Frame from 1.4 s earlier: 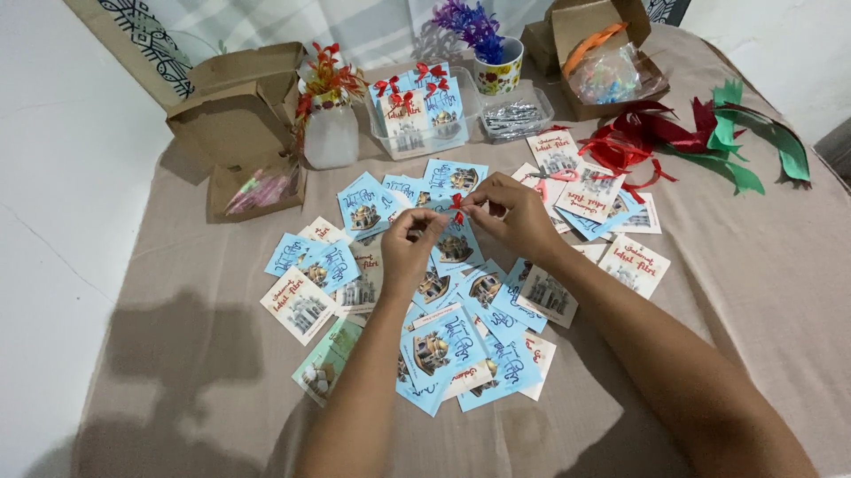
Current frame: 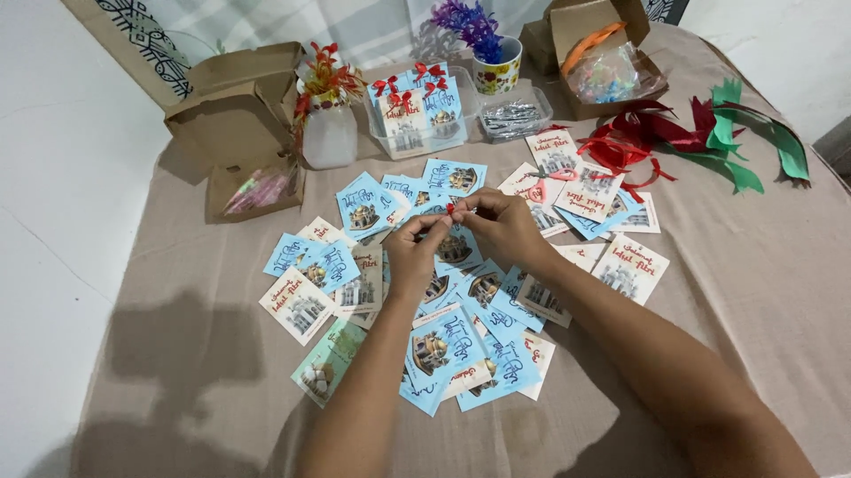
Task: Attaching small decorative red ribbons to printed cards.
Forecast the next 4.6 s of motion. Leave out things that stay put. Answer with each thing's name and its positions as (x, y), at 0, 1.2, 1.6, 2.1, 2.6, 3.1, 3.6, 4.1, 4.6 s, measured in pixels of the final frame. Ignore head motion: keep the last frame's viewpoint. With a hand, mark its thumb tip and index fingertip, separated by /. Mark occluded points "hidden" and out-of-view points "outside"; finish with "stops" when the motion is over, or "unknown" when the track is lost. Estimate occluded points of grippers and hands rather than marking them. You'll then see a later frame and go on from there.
left hand: (446, 220)/(449, 218) (440, 216)/(447, 218) (415, 207)/(442, 216) (454, 223)/(451, 213) (444, 219)/(447, 221) (447, 219)/(449, 222) (448, 219)/(447, 218) (454, 223)/(449, 218) (447, 222)/(446, 222)

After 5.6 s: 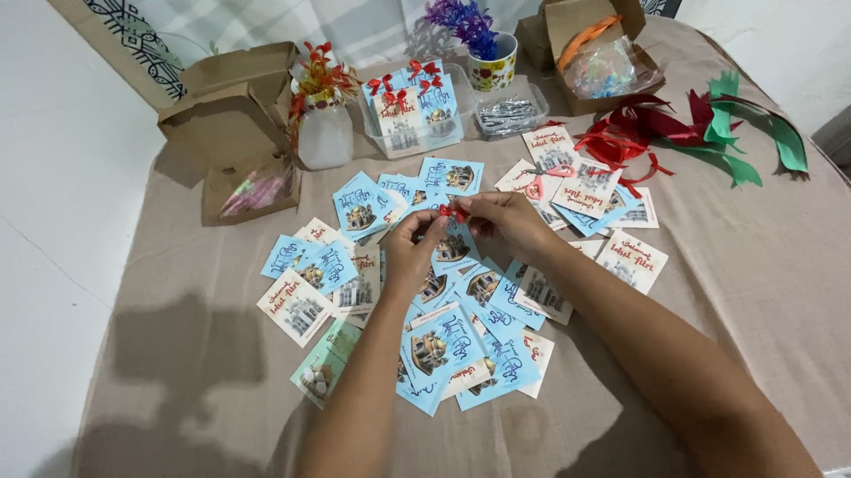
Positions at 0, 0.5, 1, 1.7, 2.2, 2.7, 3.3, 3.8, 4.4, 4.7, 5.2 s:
right hand: (463, 202)/(455, 205) (457, 214)/(453, 216) (458, 214)/(453, 212) (458, 223)/(452, 210) (458, 223)/(452, 210) (458, 221)/(454, 209) (457, 218)/(457, 218) (458, 221)/(456, 222) (456, 225)/(455, 226) (457, 225)/(455, 226) (462, 217)/(457, 219)

